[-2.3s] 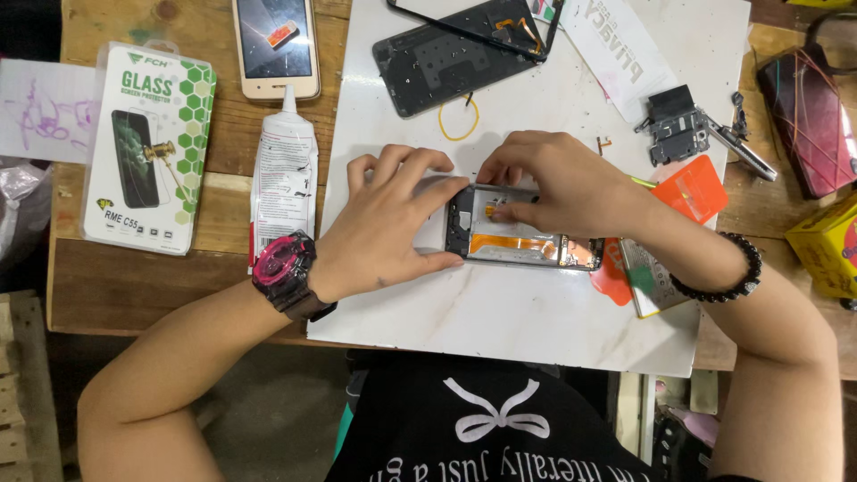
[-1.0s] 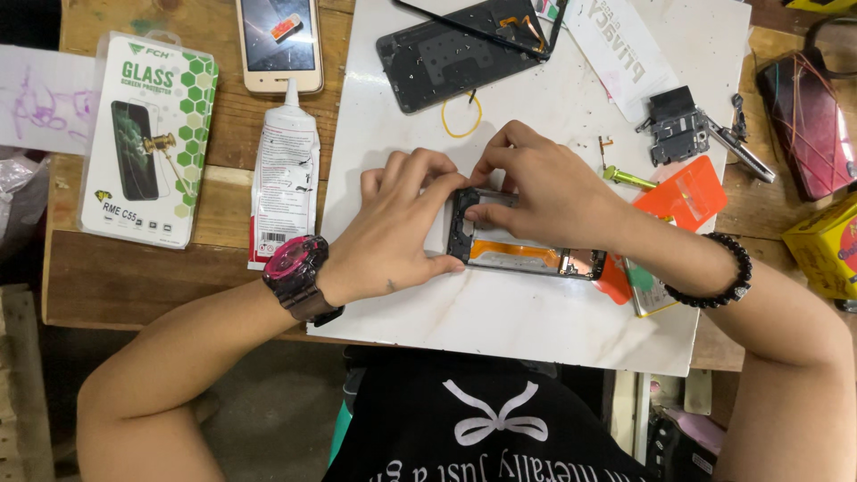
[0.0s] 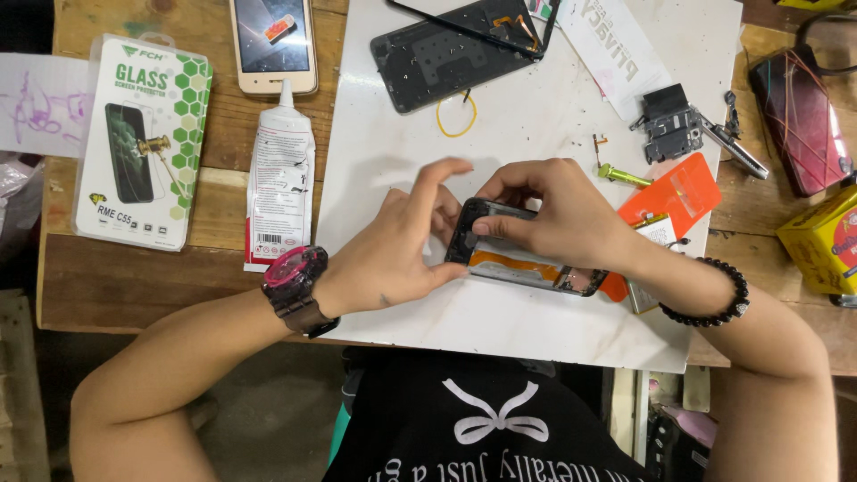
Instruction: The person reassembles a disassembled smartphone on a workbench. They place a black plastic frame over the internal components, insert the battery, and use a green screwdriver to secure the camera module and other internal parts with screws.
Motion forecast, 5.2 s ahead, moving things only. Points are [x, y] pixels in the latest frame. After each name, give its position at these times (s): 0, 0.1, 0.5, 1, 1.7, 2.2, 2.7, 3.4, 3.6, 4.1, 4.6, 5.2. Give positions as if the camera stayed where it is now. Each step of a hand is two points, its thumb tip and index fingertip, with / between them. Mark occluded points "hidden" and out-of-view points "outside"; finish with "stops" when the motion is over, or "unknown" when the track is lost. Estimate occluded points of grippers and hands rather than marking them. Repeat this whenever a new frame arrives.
opened smartphone chassis with orange flex cables: [528, 250] [527, 252] [526, 248] [548, 209] [559, 203] [566, 209] [560, 202] [524, 212] [515, 215] stops
small black plastic speaker cover: [466, 230] [468, 222] [484, 218] [555, 167] [579, 154] [580, 178] [580, 154] [546, 133] [536, 133] [526, 134] stops
left hand: [465, 277]/[466, 172] [478, 259]/[472, 210] [486, 245]/[464, 249] [553, 192]/[542, 171] [577, 178]/[571, 163] [573, 198]/[574, 176] [578, 174]/[576, 153] [548, 142]/[535, 137] [538, 141]/[526, 140] [528, 140]/[515, 139] [514, 117]/[512, 140] [508, 101]/[504, 147]
right hand: [474, 230]/[477, 207] [490, 228]/[493, 212] [497, 228]/[504, 213] [596, 173]/[600, 160] [617, 167]/[629, 152] [614, 193]/[611, 171] [621, 166]/[621, 144] [581, 143]/[581, 145] [574, 143]/[560, 146] [562, 143]/[553, 147] [560, 139]/[551, 104] [560, 141]/[555, 122]

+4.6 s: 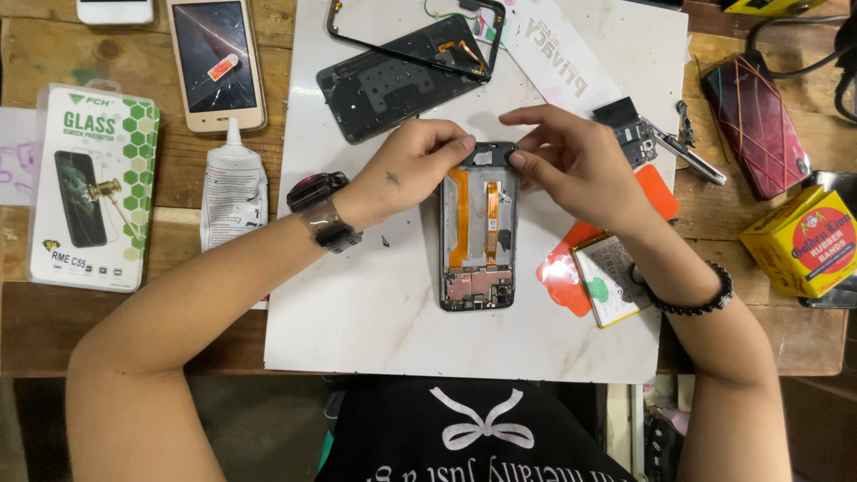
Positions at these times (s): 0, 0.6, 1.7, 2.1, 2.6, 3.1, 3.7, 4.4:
left hand: [474, 141]/[475, 162] [466, 127]/[468, 169] [468, 152]/[481, 161] [465, 145]/[480, 159] [470, 168]/[484, 163] [470, 172]/[482, 166] [471, 171]/[483, 166] [481, 175]/[479, 174]
right hand: [519, 160]/[508, 127] [517, 162]/[510, 145] [517, 161]/[507, 145] [511, 167]/[511, 145] [513, 169]/[514, 146] [517, 176]/[513, 171] [517, 166]/[511, 162] [516, 175]/[517, 155]

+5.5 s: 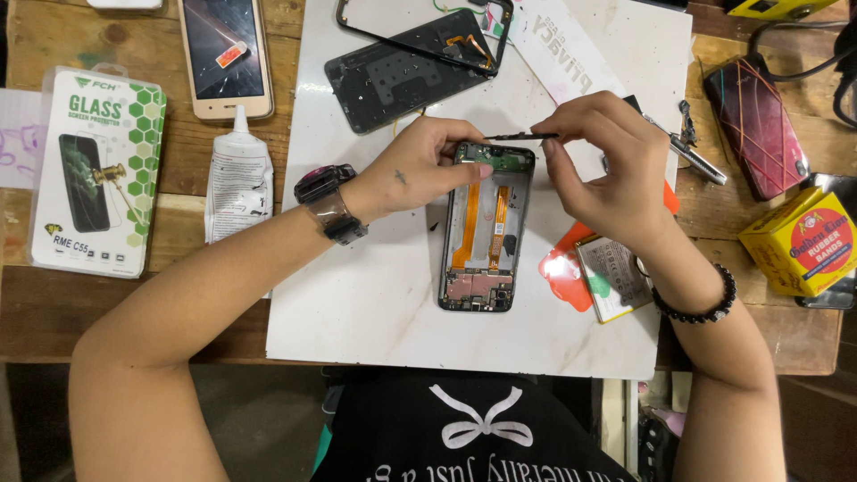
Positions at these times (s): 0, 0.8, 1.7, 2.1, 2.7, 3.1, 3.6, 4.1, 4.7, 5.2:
small black plastic speaker cover: [520, 137] [539, 116] [516, 142] [501, 143] [500, 147] [500, 146] [497, 155] stops
left hand: [487, 174]/[491, 162] [491, 187]/[493, 165] [493, 188]/[497, 162] [493, 180]/[498, 154] [479, 139]/[494, 148] [478, 134]/[494, 149] [482, 144]/[495, 156] [480, 156]/[488, 162] [486, 165]/[483, 165] [488, 162]/[484, 161]
right hand: [553, 137]/[547, 127] [554, 151]/[549, 99] [552, 144]/[542, 126] [533, 147]/[536, 129] [530, 154]/[531, 138] [529, 148]/[531, 134] [525, 159]/[523, 144] [524, 159]/[516, 153] [515, 172]/[503, 154] [516, 168]/[507, 154]

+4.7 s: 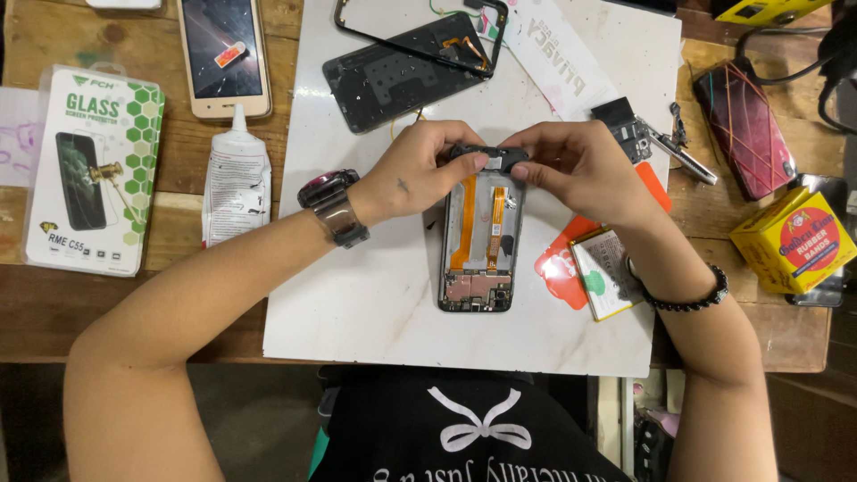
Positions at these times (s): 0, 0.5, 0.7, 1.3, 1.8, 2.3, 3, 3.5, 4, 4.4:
small black plastic speaker cover: [491, 159] [491, 156] [491, 154] [494, 158] [498, 156] [500, 135] [499, 135] [501, 136] [501, 139] [503, 157]
left hand: [487, 163]/[483, 163] [488, 160]/[484, 159] [488, 159]/[484, 157] [489, 162]/[487, 161] [491, 157]/[492, 160] [490, 141]/[493, 162] [487, 143]/[489, 165] [488, 145]/[469, 177] [487, 150]/[476, 178] [481, 145]/[496, 164]
right hand: [515, 170]/[503, 152] [516, 166]/[507, 153] [520, 164]/[508, 145] [531, 162]/[512, 149] [530, 174]/[525, 144] [544, 136]/[535, 135] [526, 133]/[524, 121] [557, 102]/[564, 103] [534, 129]/[520, 127] [527, 170]/[526, 145]

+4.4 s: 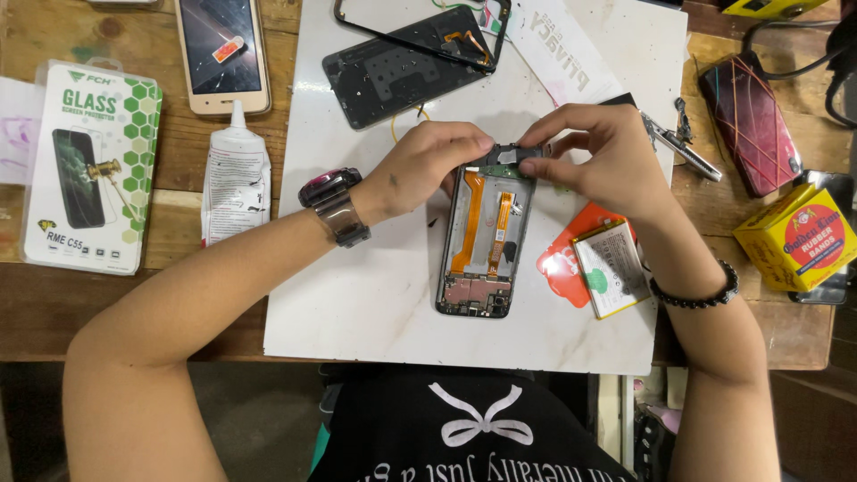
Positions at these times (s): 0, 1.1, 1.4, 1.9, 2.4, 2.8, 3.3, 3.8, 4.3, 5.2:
opened smartphone chassis with orange flex cables: [483, 237] [483, 234] [482, 233] [483, 231] [480, 233] [480, 236] [478, 240] [479, 240] [484, 227] [514, 170]
small black plastic speaker cover: [503, 155] [499, 161] [497, 160] [496, 158] [500, 162] [497, 166] [499, 166] [503, 172] [504, 156] [506, 95]
left hand: [481, 144]/[496, 163] [485, 156]/[498, 157] [484, 155]/[498, 155] [493, 166]/[496, 155] [490, 167]/[494, 157] [492, 170]/[495, 161] [494, 171]/[490, 170] [486, 159]/[474, 178] [490, 152]/[485, 166] [494, 154]/[497, 151]
right hand: [527, 169]/[526, 144] [514, 165]/[521, 151] [523, 166]/[518, 149] [522, 167]/[515, 153] [541, 156]/[518, 152] [530, 171]/[521, 168] [521, 171]/[519, 175] [525, 176]/[521, 176] [518, 165]/[512, 152] [522, 174]/[522, 131]

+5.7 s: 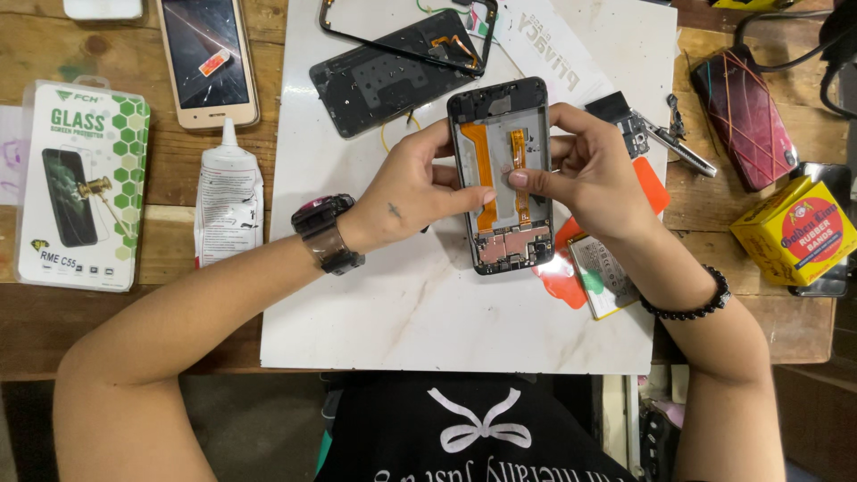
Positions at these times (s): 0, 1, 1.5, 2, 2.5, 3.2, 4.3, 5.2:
opened smartphone chassis with orange flex cables: [505, 177] [492, 163] [485, 138] [475, 262] [485, 252] [478, 244] stops
small black plastic speaker cover: [497, 100] [478, 86] [430, 67] hidden hidden hidden hidden hidden
green screwdriver: [566, 187] [566, 187] [566, 187] [566, 187] [579, 175] [591, 170] [575, 172] [575, 172]
left hand: [489, 196]/[493, 140] [482, 208]/[468, 117] [473, 161]/[433, 36] [421, 302]/[440, 214] [436, 277]/[444, 206] [429, 248]/[437, 202] [430, 257]/[437, 203] [428, 263]/[433, 211]
right hand: [514, 178]/[512, 134] [521, 164]/[513, 122] [561, 174]/[536, 114] [534, 249]/[523, 223] [592, 184]/[591, 173] [586, 180]/[588, 166] [591, 150]/[583, 126] [564, 159]/[554, 145]

